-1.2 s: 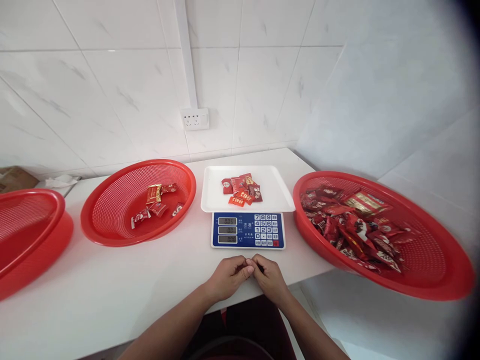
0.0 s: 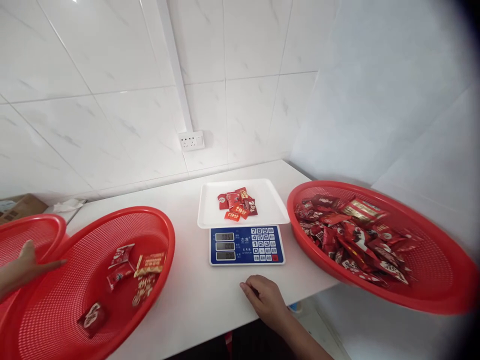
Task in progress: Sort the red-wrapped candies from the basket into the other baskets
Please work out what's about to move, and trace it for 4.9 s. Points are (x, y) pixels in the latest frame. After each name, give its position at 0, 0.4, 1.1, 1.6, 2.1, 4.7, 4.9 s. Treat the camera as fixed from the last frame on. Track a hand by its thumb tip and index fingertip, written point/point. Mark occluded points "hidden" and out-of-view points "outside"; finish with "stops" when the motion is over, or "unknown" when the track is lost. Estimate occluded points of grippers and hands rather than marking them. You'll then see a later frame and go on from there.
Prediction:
red plastic basket: (58, 235) (75, 218) (156, 210) (153, 213) (135, 230) stops
small orange-red candy packet: (240, 211) (240, 211) (240, 211) (240, 211) (240, 211) (198, 200) hidden

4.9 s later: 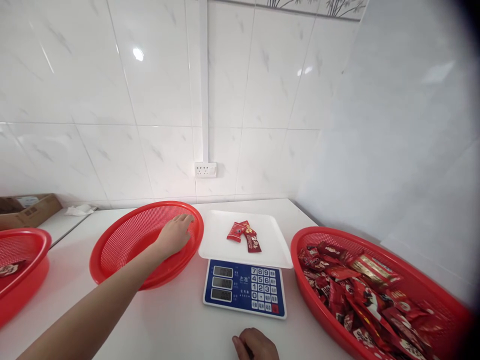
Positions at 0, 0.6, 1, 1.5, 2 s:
bunch of red-wrapped candies: (245, 235) (252, 237) (234, 222) (170, 250) (170, 250)
left hand: (191, 229)/(197, 224) (262, 246)/(254, 231) (237, 226)/(236, 220) (176, 231)/(174, 216) (162, 262)/(176, 249)

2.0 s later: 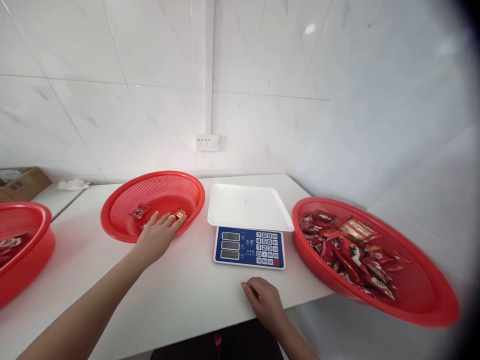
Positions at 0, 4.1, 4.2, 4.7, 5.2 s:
red and gold candy packet: hidden (343, 218) (341, 215) (255, 200) (255, 200)
right hand: (244, 282)/(247, 295) (349, 222)/(353, 221) (350, 217)/(355, 220) (325, 197)/(320, 182) (361, 244)/(352, 230)

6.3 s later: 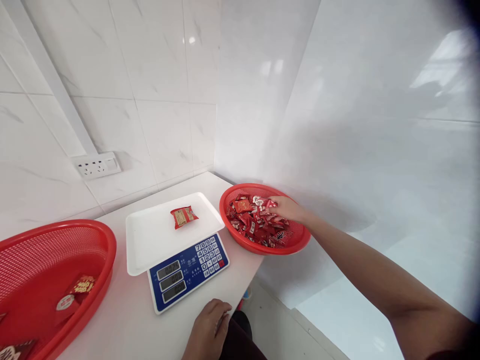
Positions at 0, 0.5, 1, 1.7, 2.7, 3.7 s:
bunch of red and white candy packets: (264, 207) (263, 199) (208, 211) (186, 232) stops
right hand: (267, 210)/(263, 208) (262, 200)/(265, 203) (207, 207)/(209, 210) (200, 213)/(197, 209) (263, 241)/(259, 234) (269, 209)/(272, 197)

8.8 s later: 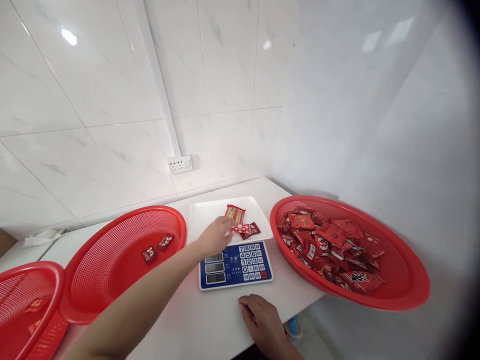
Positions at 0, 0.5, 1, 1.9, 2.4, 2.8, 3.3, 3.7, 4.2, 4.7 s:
red and gold candy packet: (235, 214) (235, 214) (235, 214) (236, 213) (172, 209) (141, 243) stops
bunch of red and white candy packets: (244, 230) (255, 230) (252, 230) (235, 226) (165, 217) (135, 271) stops
handful of small red candies: hidden hidden hidden hidden hidden hidden hidden hidden (292, 240) (301, 221)
left hand: (229, 233)/(238, 225) (259, 228)/(257, 222) (257, 234)/(256, 227) (241, 223)/(233, 207) (174, 219)/(168, 204) (192, 264)/(191, 245) (249, 336)/(258, 331) (237, 313)/(242, 301) (240, 317)/(245, 305) (242, 320)/(246, 308)
right hand: (244, 305)/(238, 305) (244, 305)/(238, 306) (245, 306)/(238, 307) (245, 307)/(238, 306) (244, 309)/(238, 307) (241, 308)/(236, 306) (307, 250)/(300, 239) unknown

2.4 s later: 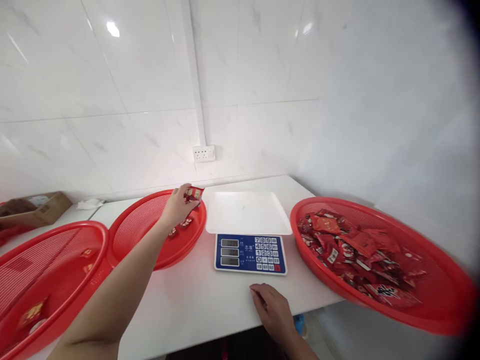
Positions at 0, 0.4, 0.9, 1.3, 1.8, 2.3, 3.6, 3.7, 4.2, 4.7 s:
red and gold candy packet: (194, 193) (165, 220) stops
bunch of red and white candy packets: (187, 199) (159, 242) stops
handful of small red candies: hidden hidden hidden hidden (312, 239) (325, 220) (251, 206) (251, 206) (252, 208) (245, 212)
left hand: (197, 201)/(192, 187) (211, 242)/(211, 226) (258, 315)/(266, 313) (249, 293)/(253, 285) (251, 297)/(255, 289) (252, 301)/(256, 292) stops
right hand: (254, 292)/(249, 290) (252, 291)/(247, 288) (328, 250)/(321, 238) unknown

